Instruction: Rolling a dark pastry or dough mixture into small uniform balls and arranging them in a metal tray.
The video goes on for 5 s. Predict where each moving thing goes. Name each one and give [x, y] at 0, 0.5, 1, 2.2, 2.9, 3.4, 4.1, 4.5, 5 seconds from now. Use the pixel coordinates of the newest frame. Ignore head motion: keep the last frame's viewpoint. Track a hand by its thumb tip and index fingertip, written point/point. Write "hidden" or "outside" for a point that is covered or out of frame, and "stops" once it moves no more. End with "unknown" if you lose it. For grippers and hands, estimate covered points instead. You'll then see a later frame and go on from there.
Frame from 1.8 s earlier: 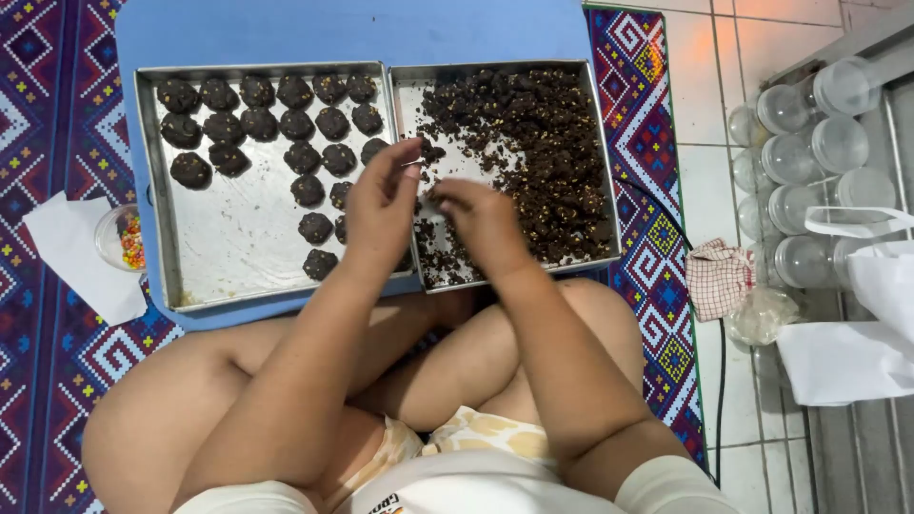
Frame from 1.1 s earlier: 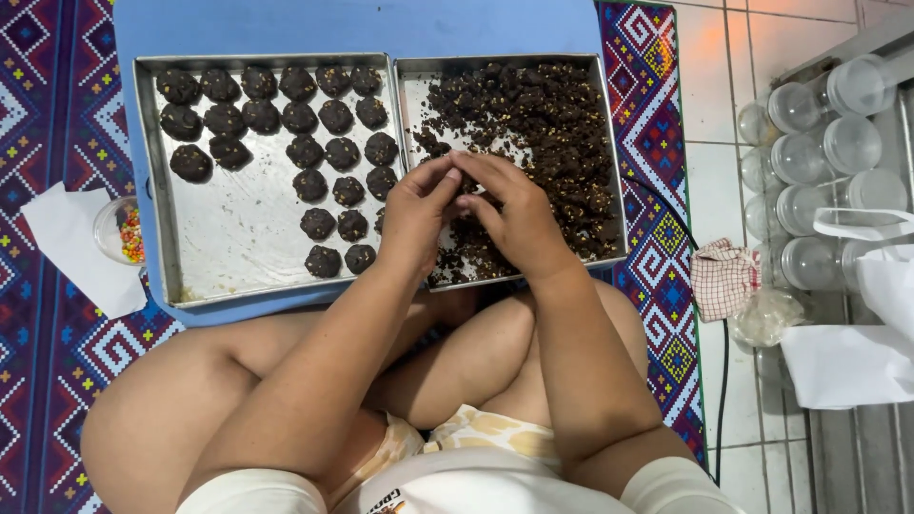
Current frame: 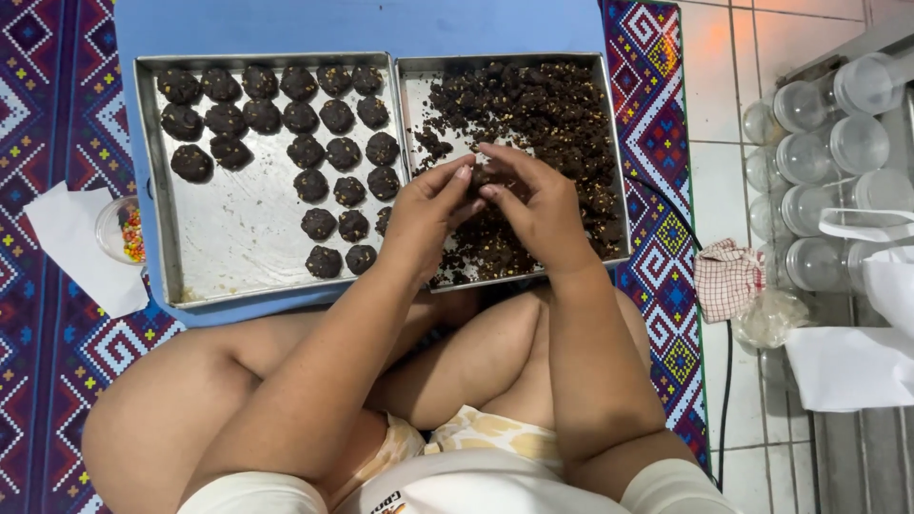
left hand: [464, 170]/[471, 159] [468, 173]/[472, 163] [464, 171]/[464, 161] [463, 173]/[465, 153] [477, 190]/[472, 179] [468, 176]/[470, 161] [463, 176]/[468, 170] [472, 181]/[467, 168] [471, 183]/[468, 173]
right hand: [486, 188]/[483, 150] [479, 182]/[473, 172] [474, 181]/[482, 162] [478, 184]/[487, 149] [481, 183]/[481, 177] [472, 187]/[478, 160] [483, 185]/[486, 165] [479, 187]/[481, 156] [476, 187]/[480, 169]

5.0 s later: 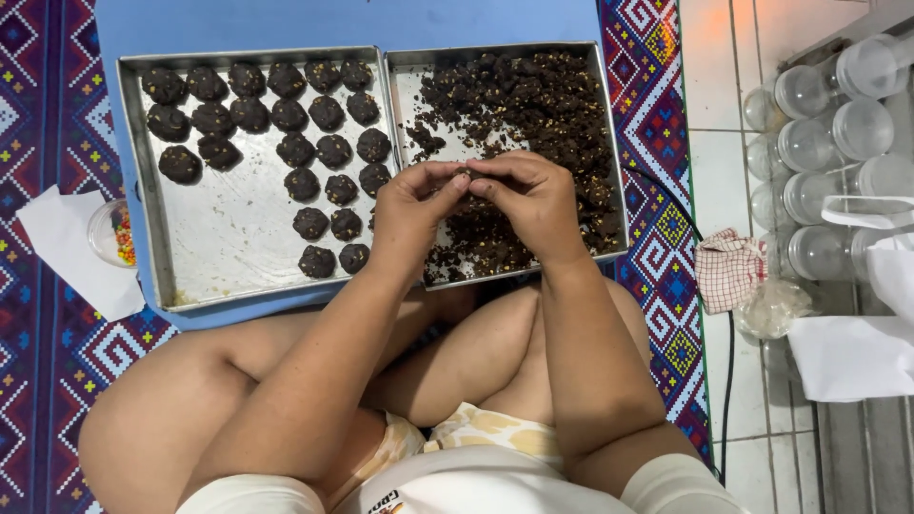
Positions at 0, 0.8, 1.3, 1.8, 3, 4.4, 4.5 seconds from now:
dark dough ball: [467, 176] [467, 171] [456, 168] [460, 174] [468, 167] [461, 160] [406, 137]
left hand: [462, 180]/[459, 169] [461, 182]/[458, 164] [445, 165]/[439, 152] [458, 174]/[450, 161] [446, 157]/[449, 146] [449, 169]/[443, 148] [399, 152]/[385, 125]
right hand: [467, 183]/[471, 165] [469, 184]/[472, 161] [471, 176]/[461, 131] [467, 183]/[450, 152] [480, 168]/[476, 148] [484, 160]/[479, 134] [493, 153]/[487, 130]

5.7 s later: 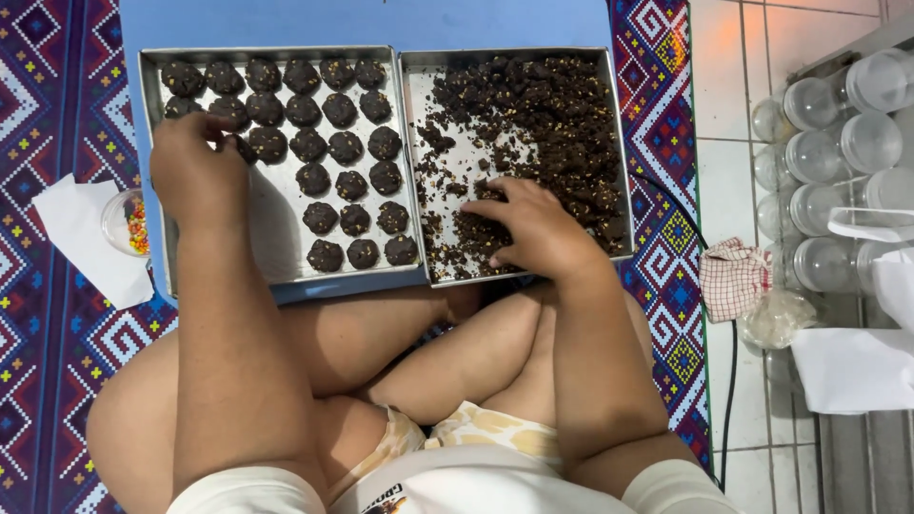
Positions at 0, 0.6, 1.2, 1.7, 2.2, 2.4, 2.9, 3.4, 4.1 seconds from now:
dark dough ball: hidden hidden [444, 215] [460, 193] [475, 181] [472, 195] [476, 185] [478, 183] [486, 175]
left hand: [225, 147]/[229, 133] [374, 151]/[388, 129] [433, 156]/[433, 121] [439, 160]/[439, 124] [463, 176]/[464, 158] [462, 182]/[465, 171] [463, 169]/[470, 167] [467, 173]/[469, 175] [469, 174]/[473, 157]
right hand: [507, 266]/[465, 207] [488, 208]/[475, 197] [448, 214]/[436, 210] [464, 203]/[454, 187] [473, 192]/[467, 160] [475, 183]/[464, 172] [478, 187]/[469, 160] [484, 182]/[476, 167] [502, 177]/[497, 158]

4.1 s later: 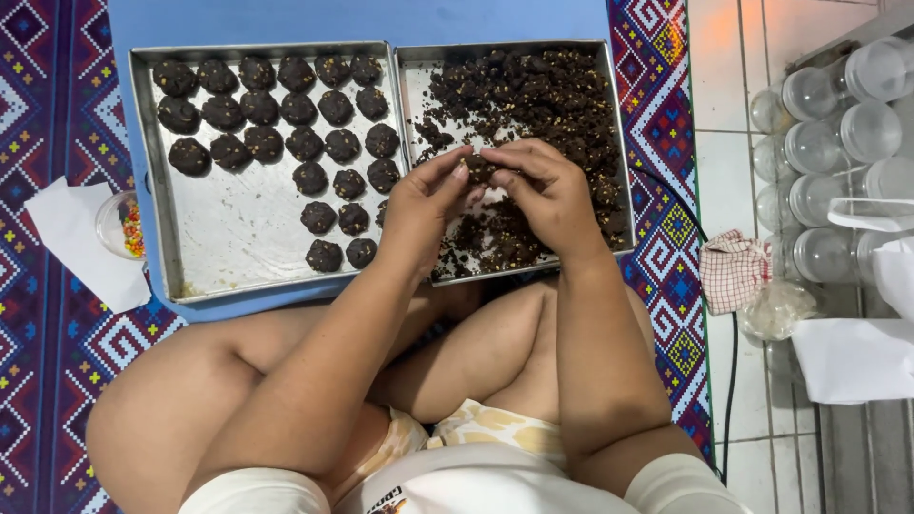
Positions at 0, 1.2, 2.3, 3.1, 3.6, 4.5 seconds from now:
left hand: [462, 170]/[465, 152] [462, 167]/[464, 153] [473, 181]/[470, 170] [471, 182]/[468, 172] [466, 176]/[460, 160] [473, 177]/[471, 165]
right hand: [494, 173]/[489, 153] [484, 169]/[487, 147] [479, 177]/[482, 164] [481, 190]/[483, 166] [477, 183]/[476, 151] [485, 172]/[481, 159]

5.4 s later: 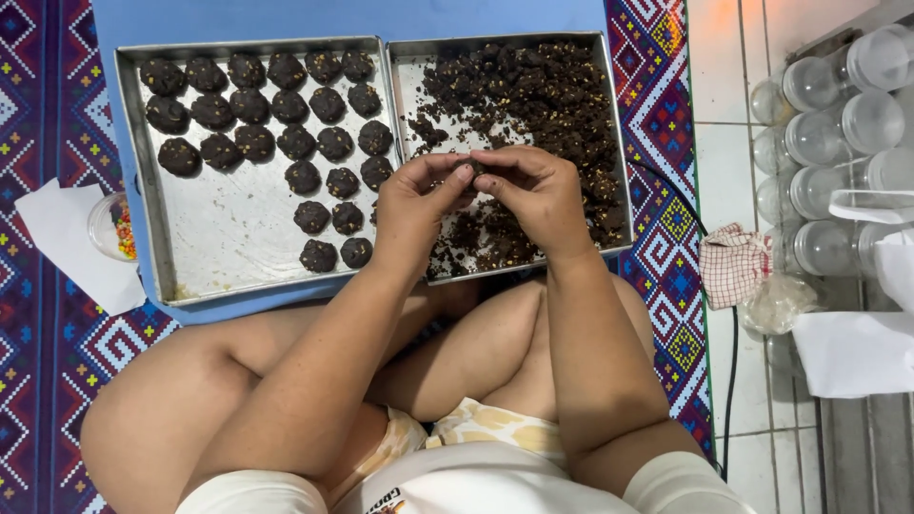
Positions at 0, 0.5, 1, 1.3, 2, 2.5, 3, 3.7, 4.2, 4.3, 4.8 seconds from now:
dark dough ball: [473, 170] [471, 162] [475, 163] [468, 163] [472, 165] [469, 170] [472, 169] [478, 172] [474, 170] [474, 171] [265, 145]
left hand: [466, 169]/[462, 161] [460, 173]/[458, 147] [467, 172]/[463, 155] [467, 175]/[459, 158] [464, 173]/[459, 158] [462, 167]/[461, 157] [466, 170]/[460, 160] [466, 174]/[462, 166] [469, 180]/[465, 164] [468, 181]/[464, 163] [289, 147]/[282, 117]
right hand: [475, 179]/[479, 153] [477, 174]/[479, 139] [473, 183]/[482, 140] [476, 167]/[477, 143] [469, 175]/[472, 142] [470, 180]/[468, 150] [477, 178]/[476, 151] [475, 189]/[479, 144] [475, 186]/[479, 156] [475, 185]/[479, 156] [508, 154]/[508, 128]

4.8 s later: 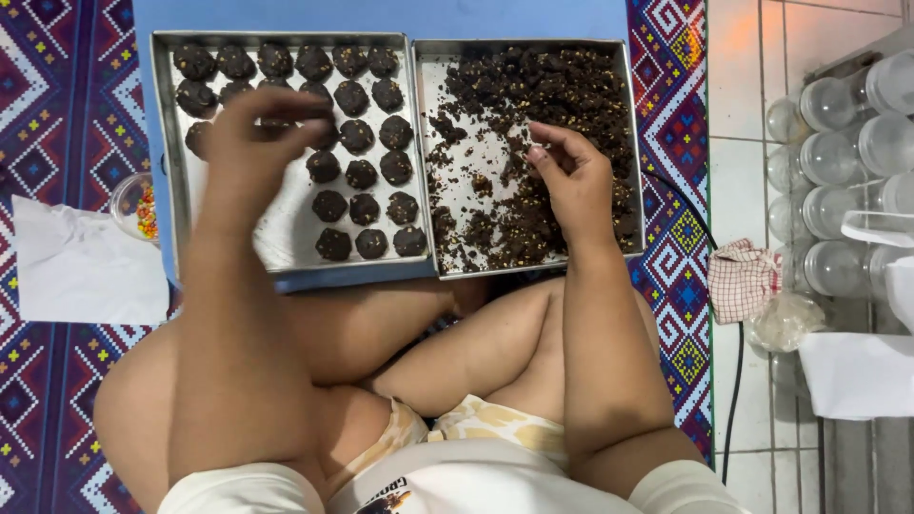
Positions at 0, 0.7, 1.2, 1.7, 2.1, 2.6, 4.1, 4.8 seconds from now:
dark dough ball: [303, 128] [213, 180] stops
dark dough ball: hidden hidden hidden hidden [449, 219] [449, 228] [478, 187] [489, 179]
left hand: [321, 133]/[316, 104] [195, 144]/[168, 125] [453, 173]/[466, 134] [425, 169]/[424, 123] [418, 170]/[410, 122] [434, 162]/[422, 117] [474, 180]/[466, 158] [477, 172]/[478, 163]
right hand: [533, 154]/[534, 128] [596, 144]/[594, 116] [555, 178]/[543, 144] [504, 156]/[471, 128] [466, 228]/[441, 174] [457, 213]/[434, 205] [479, 186]/[467, 157] [502, 170]/[496, 153]

